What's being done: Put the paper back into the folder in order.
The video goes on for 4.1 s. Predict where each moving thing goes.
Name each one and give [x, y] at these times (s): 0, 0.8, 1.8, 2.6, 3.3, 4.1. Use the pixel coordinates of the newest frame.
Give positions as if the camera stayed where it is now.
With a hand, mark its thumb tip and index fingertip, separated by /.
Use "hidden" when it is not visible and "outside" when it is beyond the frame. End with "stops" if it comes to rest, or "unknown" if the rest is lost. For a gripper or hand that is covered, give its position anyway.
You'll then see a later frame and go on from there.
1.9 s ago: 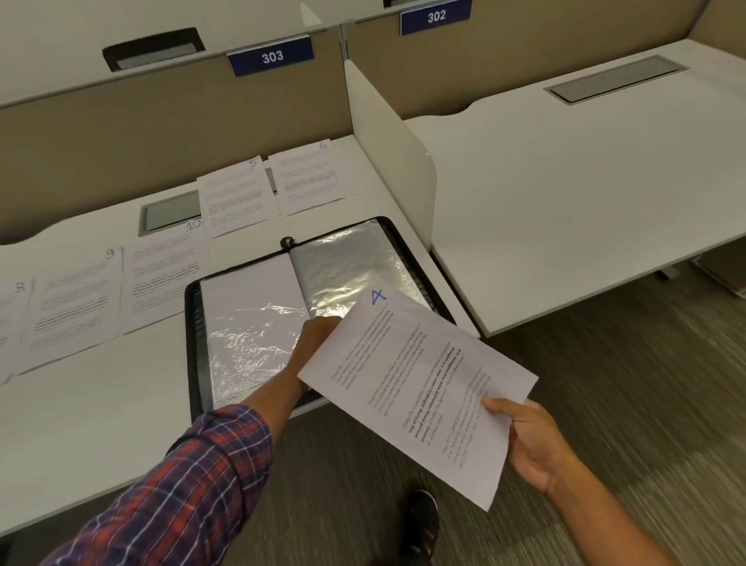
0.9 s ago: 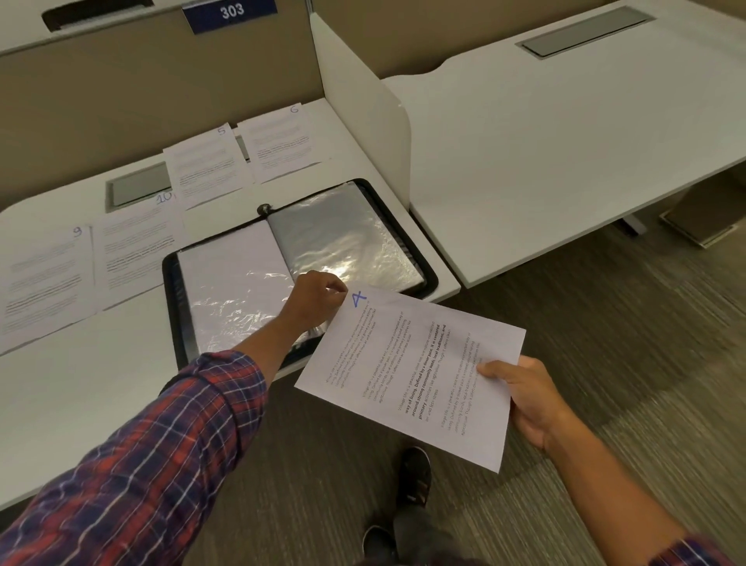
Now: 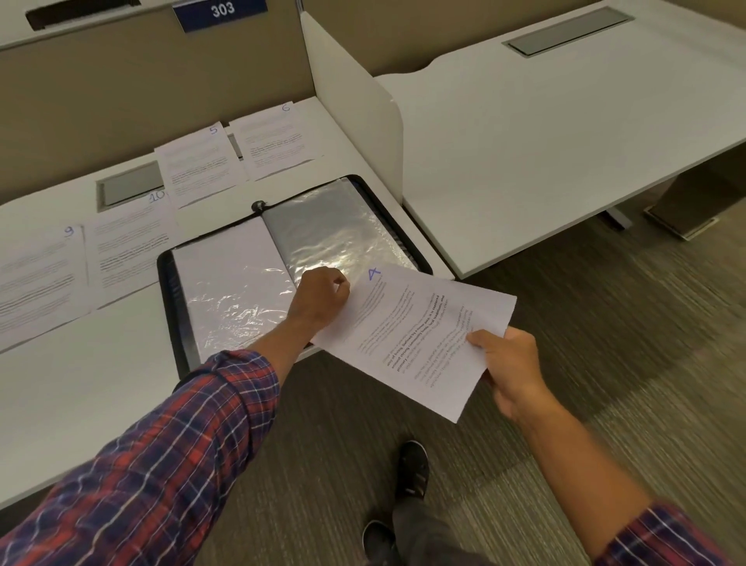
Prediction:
printed sheet numbered 4: [414, 336] [399, 343] [383, 326] [376, 320] stops
black folder with clear plastic sleeves: [289, 273] [294, 272] [296, 263] [295, 261] [296, 259] [295, 266]
left hand: [344, 282]/[345, 286] [355, 294]/[342, 286] [335, 285]/[331, 281] [351, 281]/[351, 285] [352, 279]/[353, 285] [357, 287]/[354, 289]
right hand: [470, 335]/[468, 322] [371, 305]/[378, 266] [341, 310]/[357, 272] [341, 312]/[344, 271] [325, 326]/[315, 276] [370, 313]/[363, 292]

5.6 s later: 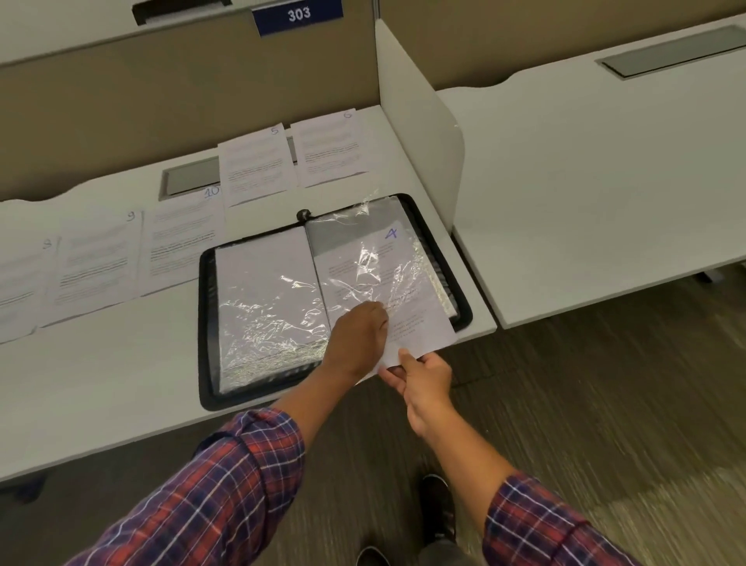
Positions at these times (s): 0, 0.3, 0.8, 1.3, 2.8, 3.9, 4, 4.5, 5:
printed sheet numbered 4: [384, 295] [379, 285] [369, 258] [370, 254] hidden hidden hidden hidden hidden
black folder with clear plastic sleeves: [325, 298] [326, 299] [325, 300] [322, 302] [364, 297] stops
left hand: [386, 318]/[383, 327] [383, 320]/[381, 323] [382, 316]/[386, 315] [381, 320]/[382, 320] [224, 321]/[208, 318] [213, 217]/[196, 202] [216, 202]/[200, 189] [231, 176]/[217, 180] [227, 159]/[214, 161]
right hand: [403, 348]/[405, 336] [400, 342]/[398, 333] [389, 301]/[382, 312] [433, 287]/[432, 302] [192, 359]/[204, 364] [233, 209]/[251, 183] [235, 199]/[254, 174] [241, 200]/[262, 181] [238, 198]/[260, 181]

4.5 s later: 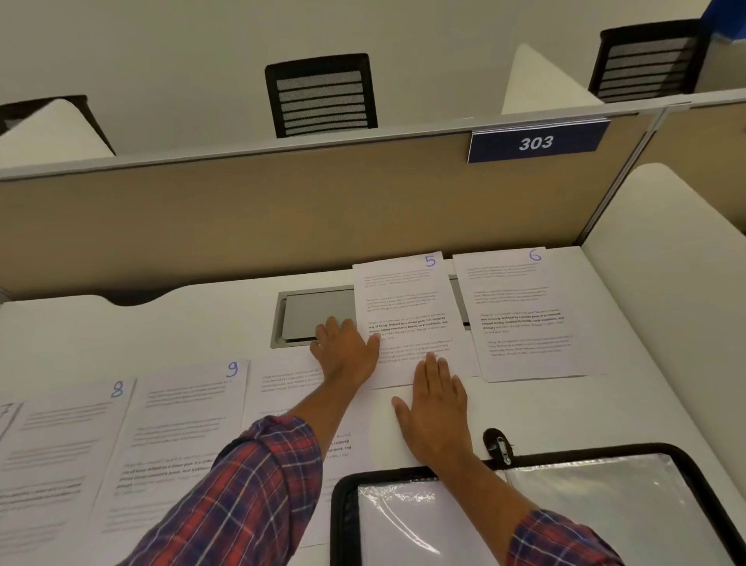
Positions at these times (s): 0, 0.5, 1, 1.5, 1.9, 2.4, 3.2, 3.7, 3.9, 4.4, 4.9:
printed sheet numbered 5: [410, 319] [411, 318] [402, 302] [418, 373] outside outside outside outside outside outside outside
black folder with clear plastic sleeves: [530, 519] [530, 519] [530, 519] [530, 519] [530, 519] [530, 519] [466, 506] [460, 495] [458, 490] [458, 484] [460, 490]
left hand: [376, 333]/[352, 327] [377, 310]/[356, 306] [374, 291]/[375, 285] [373, 403]/[366, 376] outside outside outside outside outside outside outside
right hand: [398, 393]/[424, 358] [397, 394]/[423, 357] [409, 384]/[438, 351] [510, 490]/[503, 459] outside outside outside outside outside outside outside

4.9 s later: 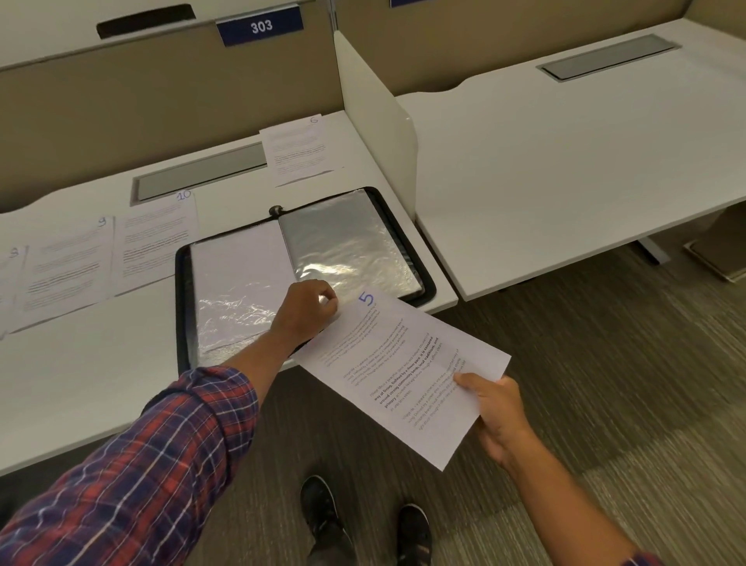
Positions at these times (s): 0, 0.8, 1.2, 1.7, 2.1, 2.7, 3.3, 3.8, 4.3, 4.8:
printed sheet numbered 5: [401, 373] [390, 357] [393, 356] [388, 354] [371, 344] [380, 331] [369, 330] [373, 331] [358, 300] [349, 276]
left hand: [333, 300]/[334, 302] [349, 311]/[336, 298] [347, 309]/[335, 300] [327, 296]/[324, 293] [328, 303]/[328, 301] [341, 296]/[343, 300] [353, 302]/[353, 303] [352, 299]/[351, 306] [349, 298]/[347, 304] [347, 296]/[346, 299]
right hand: [456, 378]/[455, 362] [426, 347]/[460, 315] [350, 341]/[348, 317] [329, 332]/[336, 296] [320, 326]/[327, 287] [341, 306]/[352, 273] [407, 308]/[425, 296] [412, 372]/[416, 369] [388, 339]/[392, 330] [377, 326]/[373, 322]

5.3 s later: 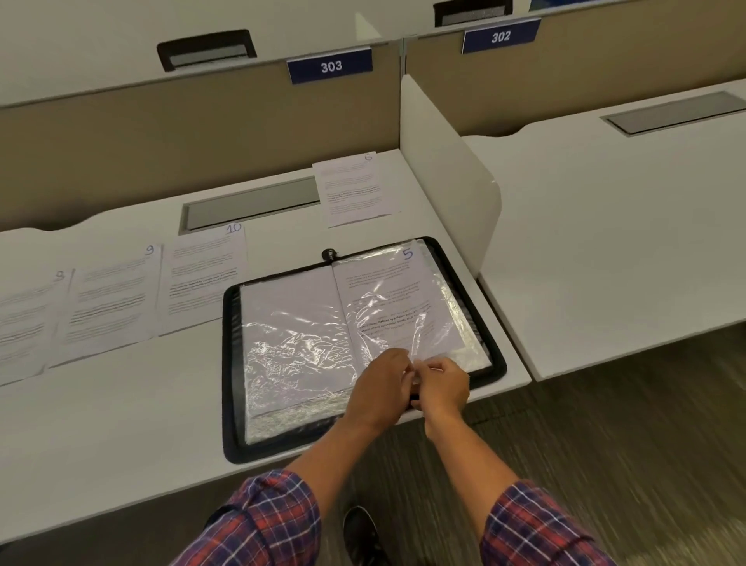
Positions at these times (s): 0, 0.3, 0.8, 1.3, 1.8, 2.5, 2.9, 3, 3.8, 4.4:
printed sheet numbered 5: [395, 305] [396, 304] [391, 303] [316, 280] [293, 336] [301, 341] [301, 341] [301, 341] hidden hidden
printed sheet numbered 6: [352, 188] [352, 188] [352, 188] [352, 188] [352, 188] [352, 188] [352, 188] [352, 188] [351, 185] [337, 180]
black folder with clear plastic sleeves: [352, 342] [353, 344] [354, 347] [361, 339] [368, 339] [356, 345] stops
left hand: [411, 369]/[411, 373] [410, 369]/[410, 371] [413, 363]/[407, 368] [299, 281]/[307, 292] [259, 354]/[249, 367] [273, 349]/[255, 326] [319, 265]/[296, 243] [327, 246]/[304, 225] [325, 185]/[309, 193] [321, 179]/[322, 170]
right hand: [423, 363]/[421, 365] [440, 360]/[434, 368] [445, 335]/[441, 347] [296, 351]/[299, 336] [263, 393]/[265, 398] [310, 339]/[324, 307] [340, 272]/[354, 252] [347, 252]/[362, 232] [360, 220]/[375, 208] [368, 203]/[387, 194]

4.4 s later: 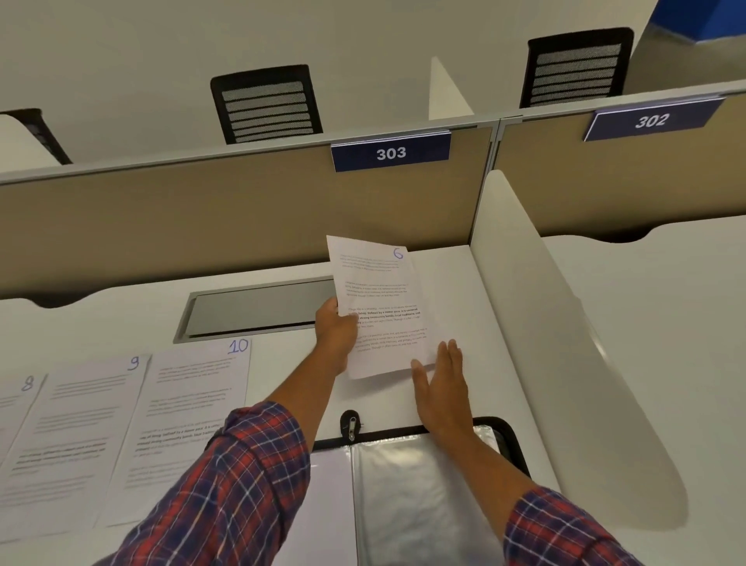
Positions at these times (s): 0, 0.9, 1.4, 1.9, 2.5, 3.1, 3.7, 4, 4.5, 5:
printed sheet numbered 6: [379, 308] [358, 452] outside outside outside outside outside outside outside outside
left hand: [356, 312]/[359, 300] [306, 489]/[304, 463] outside outside outside outside outside outside outside outside
right hand: [417, 362]/[446, 342] [400, 541]/[408, 514] outside outside outside outside outside outside outside outside

